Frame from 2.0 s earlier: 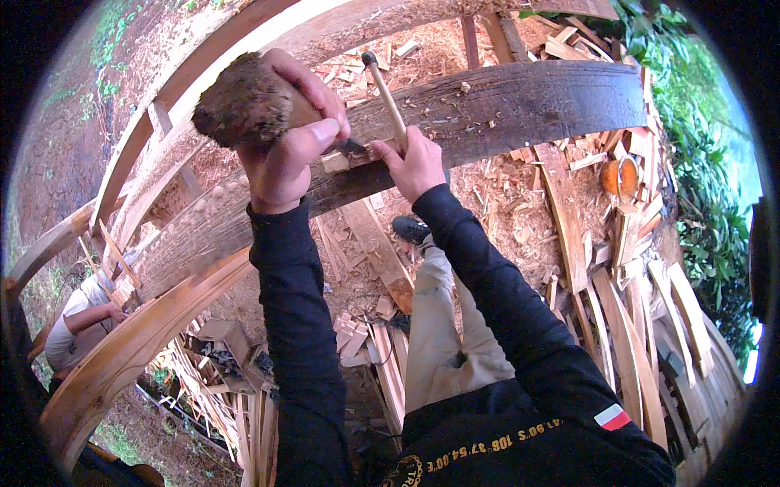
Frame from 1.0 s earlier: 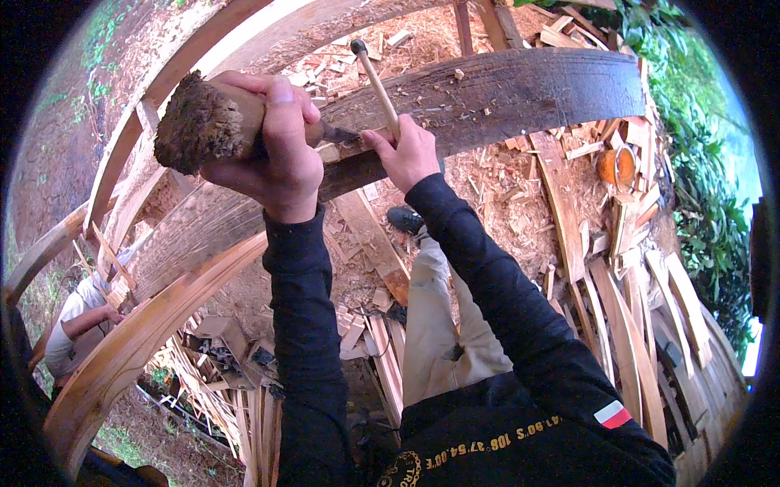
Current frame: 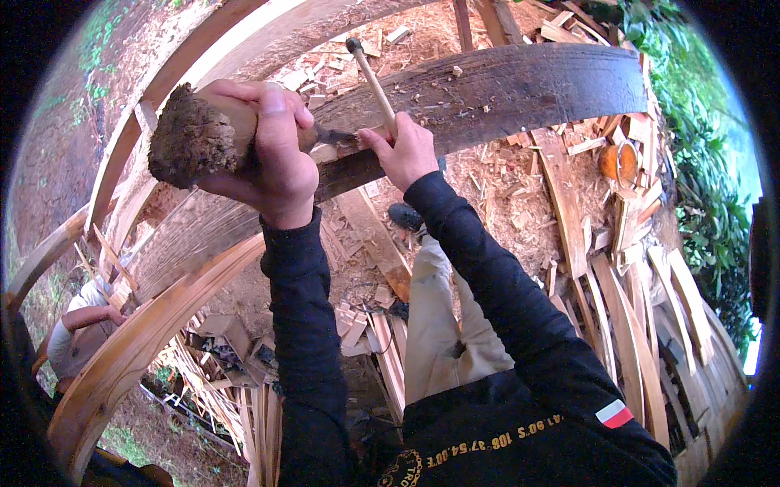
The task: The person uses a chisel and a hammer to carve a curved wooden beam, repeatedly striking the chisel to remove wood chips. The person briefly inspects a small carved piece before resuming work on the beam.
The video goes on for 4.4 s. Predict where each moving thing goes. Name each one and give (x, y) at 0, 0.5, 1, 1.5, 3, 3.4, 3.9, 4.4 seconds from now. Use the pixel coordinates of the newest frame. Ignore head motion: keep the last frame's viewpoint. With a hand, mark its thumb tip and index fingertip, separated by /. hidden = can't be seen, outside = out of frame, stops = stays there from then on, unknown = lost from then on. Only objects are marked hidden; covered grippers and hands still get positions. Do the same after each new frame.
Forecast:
chisel with frayed wooden handle: (243, 133) (249, 141) (297, 130) (371, 141) (228, 179) (251, 165) (242, 195) (266, 231)
hammer with wooden handle: (374, 85) (378, 85) (452, 63) hidden (351, 105) stops
small pale wooden wedge: (334, 151) (338, 147) (320, 164) (301, 182) (340, 159) (352, 155) stops
left hand: (269, 82)/(251, 88) (276, 93)/(254, 100) (316, 99)/(297, 89) (407, 134)/(360, 100) (259, 145)/(229, 145) (290, 137)/(257, 129) (274, 155)/(239, 151) (309, 192)/(267, 187)
right hand: (364, 132)/(393, 135) (366, 133)/(396, 134) (520, 148)/(526, 173) unknown

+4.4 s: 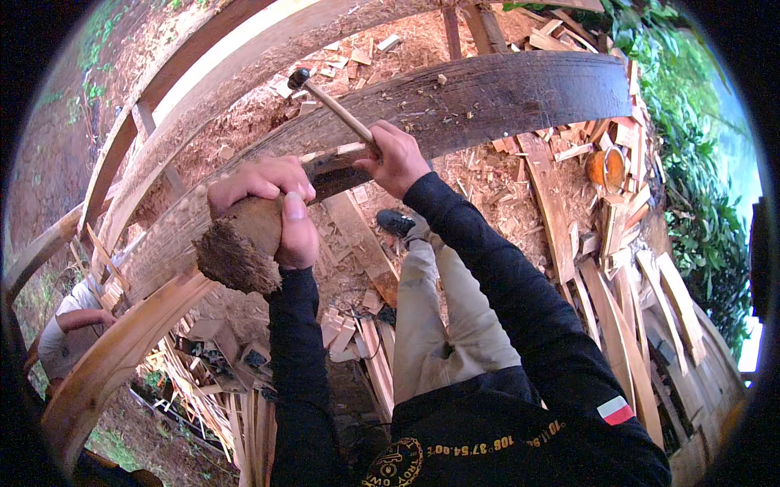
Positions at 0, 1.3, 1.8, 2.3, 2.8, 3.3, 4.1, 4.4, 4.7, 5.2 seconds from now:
chisel with frayed wooden handle: (257, 225) (283, 253) (303, 255) (324, 251) (306, 242) (244, 230) (163, 229) (190, 218) (195, 223) (203, 230)
small pale wooden wedge: (334, 157) (326, 159) (323, 156) (319, 152) (317, 152) (319, 143) (302, 157) stops
left hand: (298, 190)/(259, 184) (327, 238)/(287, 226) (347, 248)/(308, 243) (380, 248)/(337, 239) (352, 234)/(307, 227) (254, 223)/(245, 230) (159, 245)/(151, 239) (219, 219)/(202, 210) (221, 231)/(202, 219) (235, 235)/(214, 222)
right hand: (360, 163)/(375, 149) (362, 161)/(375, 150) (364, 164)/(379, 153) (365, 165)/(378, 152) (364, 163)/(377, 150) (367, 166)/(374, 150) (356, 163)/(358, 146) stops

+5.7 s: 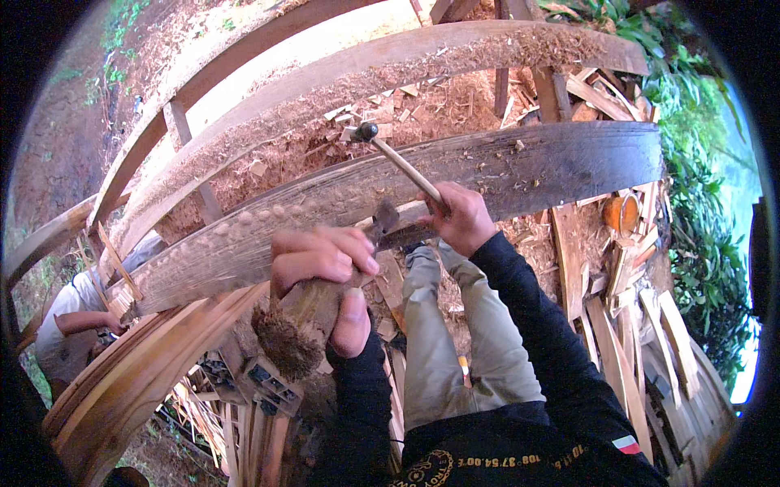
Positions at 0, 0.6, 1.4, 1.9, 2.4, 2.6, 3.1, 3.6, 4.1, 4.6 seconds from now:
chisel with frayed wooden handle: (323, 292) (411, 314) (418, 287) (413, 271) (448, 296) (448, 288) (450, 274) (450, 259) (459, 281) (471, 259)
hammer with wooden handle: (403, 166) (406, 168) hidden (640, 385) (662, 465) (670, 455) outside (678, 440) (666, 439) (686, 375)
left hand: (369, 307)/(339, 267) (450, 279)/(427, 277) (452, 282)/(431, 262) (448, 273)/(425, 252) (479, 306)/(460, 285) (479, 298)/(459, 277) (486, 285)/(467, 263) (488, 268)/(467, 248) (492, 289)/(475, 267) (513, 262)/(488, 244)
right hand: (422, 220)/(425, 197) (426, 218)/(431, 198) outside/(612, 439) (621, 465)/(624, 415) (597, 479)/(608, 427) (607, 472)/(616, 424) (607, 453)/(615, 428) (616, 439)/(618, 403) (607, 460)/(618, 409) (607, 387)/(618, 366)

